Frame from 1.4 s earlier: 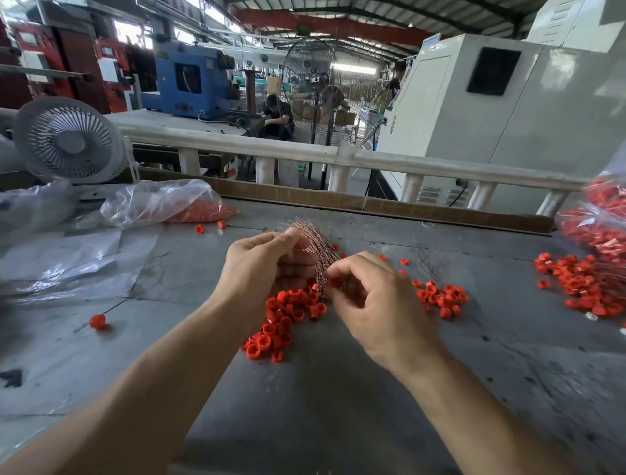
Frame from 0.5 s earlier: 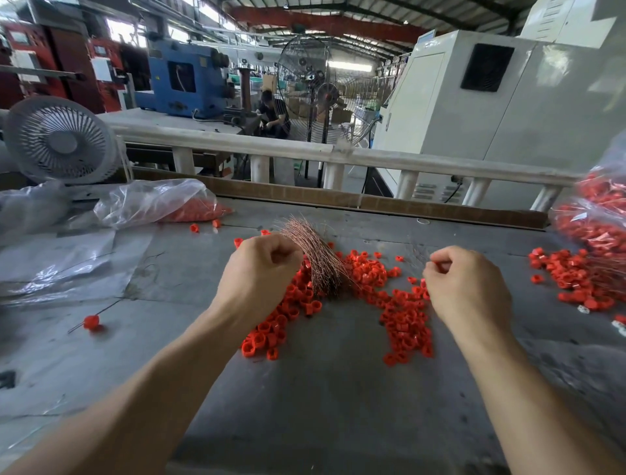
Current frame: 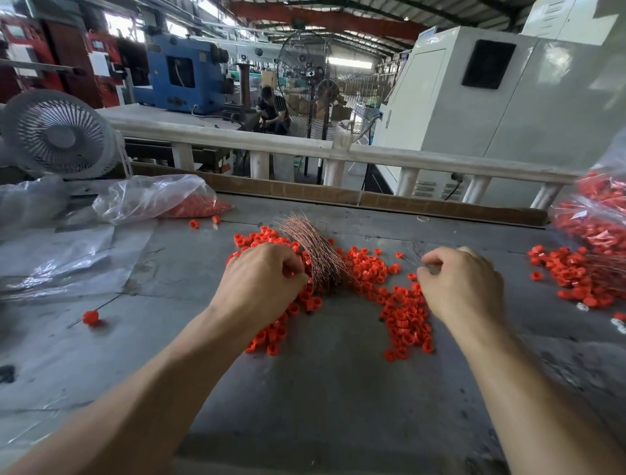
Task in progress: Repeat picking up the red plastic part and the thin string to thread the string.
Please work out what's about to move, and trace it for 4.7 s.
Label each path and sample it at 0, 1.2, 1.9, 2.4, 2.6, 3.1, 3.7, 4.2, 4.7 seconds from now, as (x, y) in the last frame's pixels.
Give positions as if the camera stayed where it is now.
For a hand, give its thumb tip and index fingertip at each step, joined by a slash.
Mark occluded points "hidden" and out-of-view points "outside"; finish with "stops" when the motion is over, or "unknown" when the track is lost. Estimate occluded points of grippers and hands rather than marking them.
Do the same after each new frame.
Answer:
thin twisted wire string: hidden (332, 256) (317, 238) (317, 242) (327, 250) (335, 262) (329, 267) (333, 254) (336, 262)
left hand: (304, 270)/(303, 270) (333, 252)/(339, 247) (280, 223)/(285, 228) (278, 223)/(281, 226) (307, 243)/(308, 251) (328, 258)/(329, 256) (310, 249)/(314, 257) (321, 260)/(322, 264) (318, 269)/(320, 269)
right hand: (423, 270)/(421, 263) (334, 264)/(324, 239) (355, 249)/(353, 253) (359, 249)/(347, 269) (348, 254)/(340, 277) (330, 274)/(333, 269) (339, 279)/(338, 282) (343, 256)/(342, 257) (349, 262)/(349, 272)

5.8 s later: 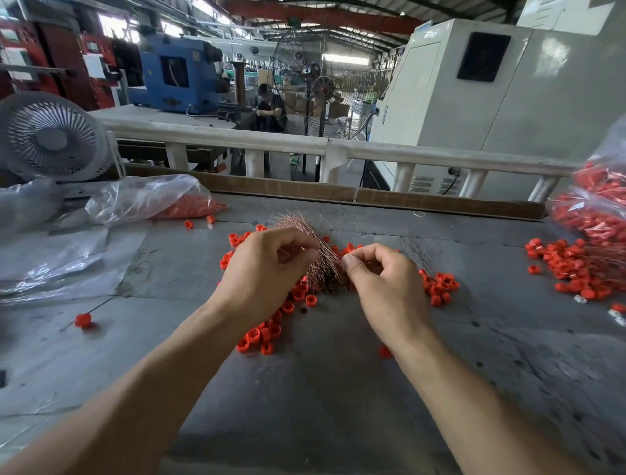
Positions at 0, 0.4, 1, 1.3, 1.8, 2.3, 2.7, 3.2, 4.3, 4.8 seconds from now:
red plastic cap: hidden hidden (313, 237) (320, 237) (322, 239) (326, 244) (330, 248) (330, 248) (321, 242) (318, 243)
left hand: (313, 252)/(319, 247) (314, 253)/(315, 247) (319, 251)/(319, 231) (320, 251)/(326, 227) (323, 254)/(326, 233) (316, 256)/(328, 236) (316, 253)/(333, 237) (315, 249)/(329, 240) (318, 247)/(325, 241) (312, 248)/(319, 243)
right hand: (347, 255)/(347, 266) (331, 262)/(331, 271) (341, 248)/(338, 253) (336, 249)/(334, 253) (334, 250)/(331, 256) (333, 251)/(330, 253) (333, 253)/(335, 253) (336, 253)/(333, 254) (348, 252)/(340, 239) (372, 289)/(376, 287)

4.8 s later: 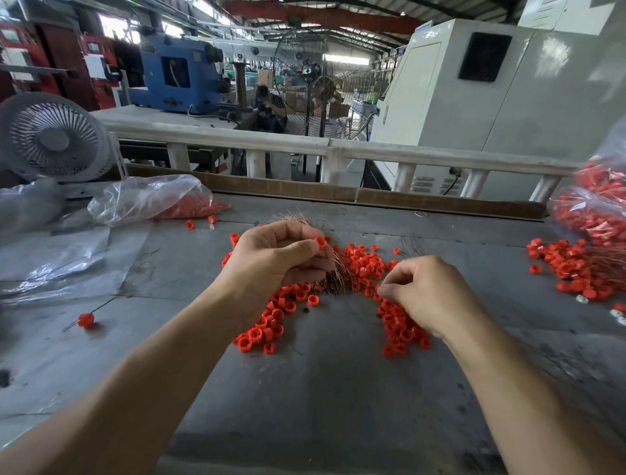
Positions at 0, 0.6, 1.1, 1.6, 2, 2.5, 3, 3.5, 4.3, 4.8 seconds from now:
thin twisted wire string: (335, 256) (333, 254) (333, 254) (336, 260) (340, 268) (339, 273) (335, 275) (316, 274) hidden hidden
small red plastic insert: hidden hidden hidden (349, 250) (337, 248) (333, 245) (330, 246) (325, 246) (330, 245) (331, 242)
left hand: (314, 248)/(321, 243) (313, 246)/(319, 241) (314, 247)/(319, 242) (321, 252)/(326, 246) (320, 252)/(328, 245) (329, 254)/(333, 245) (326, 253)/(330, 247) (320, 249)/(328, 251) stops
right hand: (373, 289)/(378, 287) (381, 285)/(392, 295) (379, 278)/(382, 286) (348, 240)/(351, 241) (339, 253)/(335, 244) (338, 250)/(339, 248) (338, 253)/(334, 245) (325, 251)/(331, 244) (335, 247)/(339, 248) (341, 246)/(338, 245)

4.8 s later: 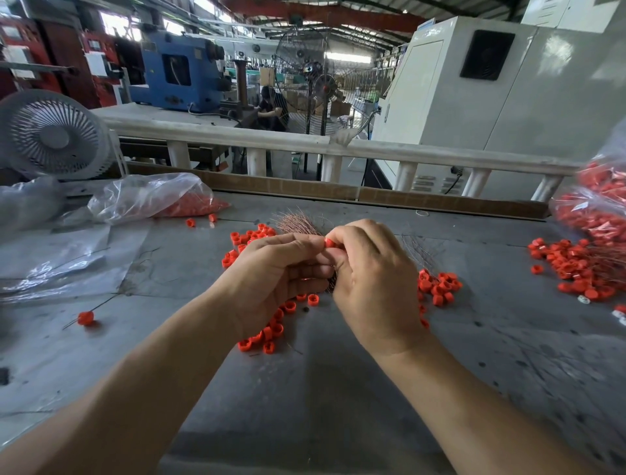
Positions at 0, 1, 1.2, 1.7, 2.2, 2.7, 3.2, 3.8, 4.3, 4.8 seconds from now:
thin twisted wire string: hidden hidden (317, 248) (309, 241) (314, 246) (419, 251) hidden hidden hidden hidden
red plastic cap: (331, 242) (322, 251) (328, 250) (327, 259) (335, 262) hidden hidden hidden hidden hidden
thin twisted wire string: hidden hidden hidden hidden hidden hidden hidden hidden (343, 242) (336, 253)
left hand: (321, 244)/(331, 248) (308, 235)/(322, 241) (309, 235)/(315, 237) (289, 226)/(294, 228) (288, 228)/(291, 228) (298, 258)/(301, 262) (298, 268)/(301, 267) (335, 284)/(349, 276) (334, 267)/(327, 264) (329, 261)/(328, 262)
right hand: (342, 245)/(338, 244) (316, 255)/(320, 240) (325, 255)/(321, 238) (324, 263)/(320, 256) (333, 264)/(331, 258) (436, 268)/(432, 266) (362, 272)/(370, 280) (375, 267)/(375, 272) (363, 241)/(362, 247) (345, 250)/(344, 252)

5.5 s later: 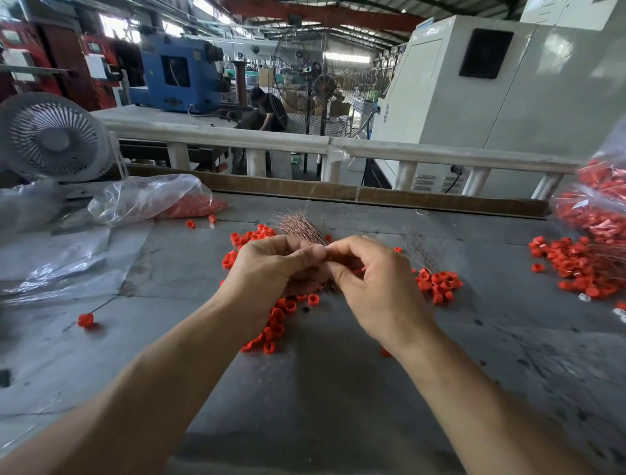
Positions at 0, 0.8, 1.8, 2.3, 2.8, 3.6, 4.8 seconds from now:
red plastic cap: (313, 299) (313, 299) (313, 299) hidden hidden hidden (329, 245)
left hand: (324, 250)/(319, 258) (311, 241)/(304, 240) (311, 277)/(309, 279) (322, 296)/(313, 286) (319, 293)/(315, 287) (323, 268)/(318, 266) (323, 255)/(337, 238)
right hand: (323, 263)/(321, 255) (347, 260)/(348, 268) (394, 267)/(409, 286) (346, 292)/(361, 290) (338, 273)/(343, 272) (349, 238)/(340, 243) (340, 250)/(338, 250)

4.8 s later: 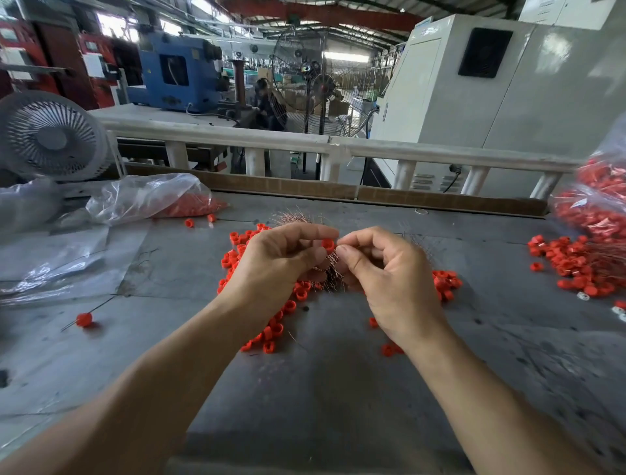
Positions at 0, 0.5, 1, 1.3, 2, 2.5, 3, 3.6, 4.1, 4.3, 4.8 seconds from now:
thin twisted wire string: (333, 252) (331, 257) (332, 260) (335, 255) (340, 248) (339, 249) (343, 261) (344, 272) (343, 275) (342, 276) (332, 276)
small red plastic insert: (373, 322) (373, 322) (373, 322) (373, 322) (373, 322) (373, 323) (355, 245) (341, 246) (338, 244) stops
left hand: (322, 254)/(336, 237) (320, 253)/(332, 239) (320, 251)/(334, 239) (318, 247)/(330, 238) (320, 240)/(330, 233) (317, 243)/(327, 236) (325, 248)/(332, 243) (332, 252)/(339, 245) stops
right hand: (339, 249)/(337, 249) (336, 252)/(336, 254) (336, 254)/(336, 255) (346, 250)/(335, 249) (347, 248)/(345, 241) (362, 323)/(372, 318) (359, 244)/(359, 249) (344, 251)/(342, 249) (342, 251)/(339, 246) (341, 252)/(338, 245) (339, 253)/(334, 247)

